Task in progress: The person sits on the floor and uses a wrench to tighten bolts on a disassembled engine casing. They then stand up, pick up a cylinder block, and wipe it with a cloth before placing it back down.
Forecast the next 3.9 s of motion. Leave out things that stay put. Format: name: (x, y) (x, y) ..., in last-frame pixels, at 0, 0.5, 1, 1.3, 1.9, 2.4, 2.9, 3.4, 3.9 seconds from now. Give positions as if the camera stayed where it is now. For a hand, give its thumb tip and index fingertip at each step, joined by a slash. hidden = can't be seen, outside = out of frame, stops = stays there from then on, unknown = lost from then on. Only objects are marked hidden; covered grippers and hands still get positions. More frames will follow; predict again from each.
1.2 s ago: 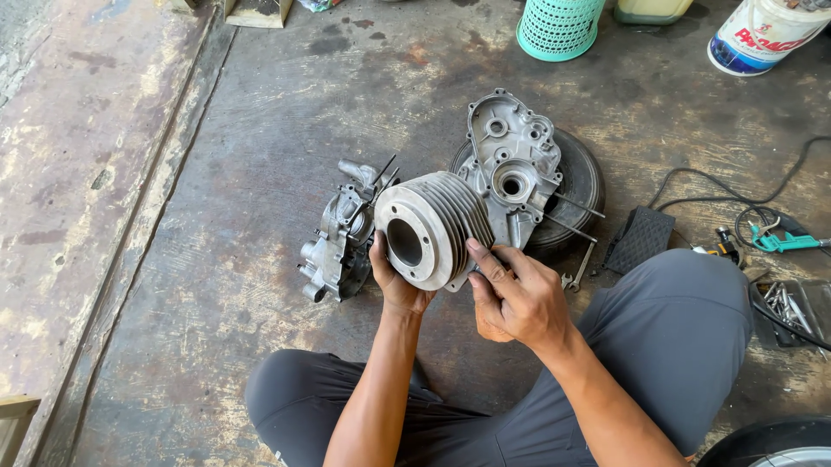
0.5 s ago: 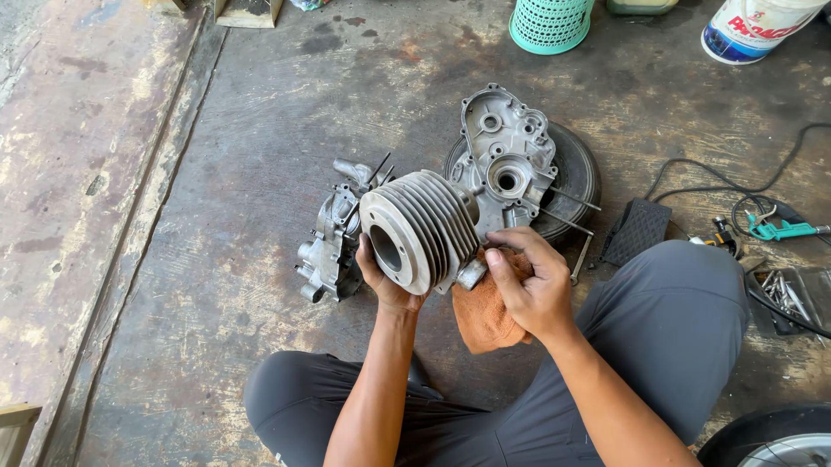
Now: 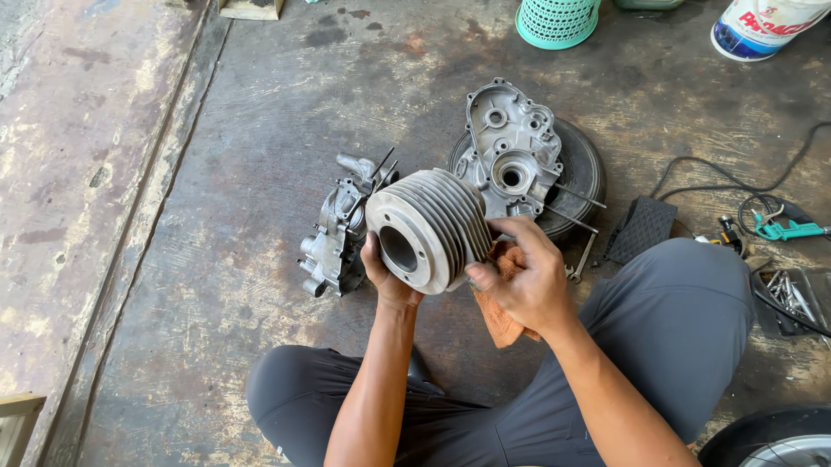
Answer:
finned metal cylinder block: (428, 230) (431, 233) (436, 231) (446, 231) (458, 238) (478, 236) (494, 209) (506, 203) (470, 187)
orange cloth: (501, 309) (502, 310) (503, 308) (503, 308) (487, 308) (475, 308) (480, 283) (481, 283) (463, 282)
left hand: (358, 236)/(396, 224) (366, 238)/(398, 229) (378, 236)/(407, 221) (383, 231)/(408, 182) (410, 270)/(414, 188) (402, 284)/(395, 174) (506, 303)/(471, 247) (448, 280)/(451, 293) (452, 241)/(415, 174)
right hand: (472, 264)/(484, 228) (478, 262)/(487, 239) (486, 259)/(486, 225) (465, 282)/(498, 220) (462, 311)/(493, 216) (480, 291)/(488, 245) (483, 271)/(511, 219) (508, 265)/(528, 212) (479, 268)/(469, 224)

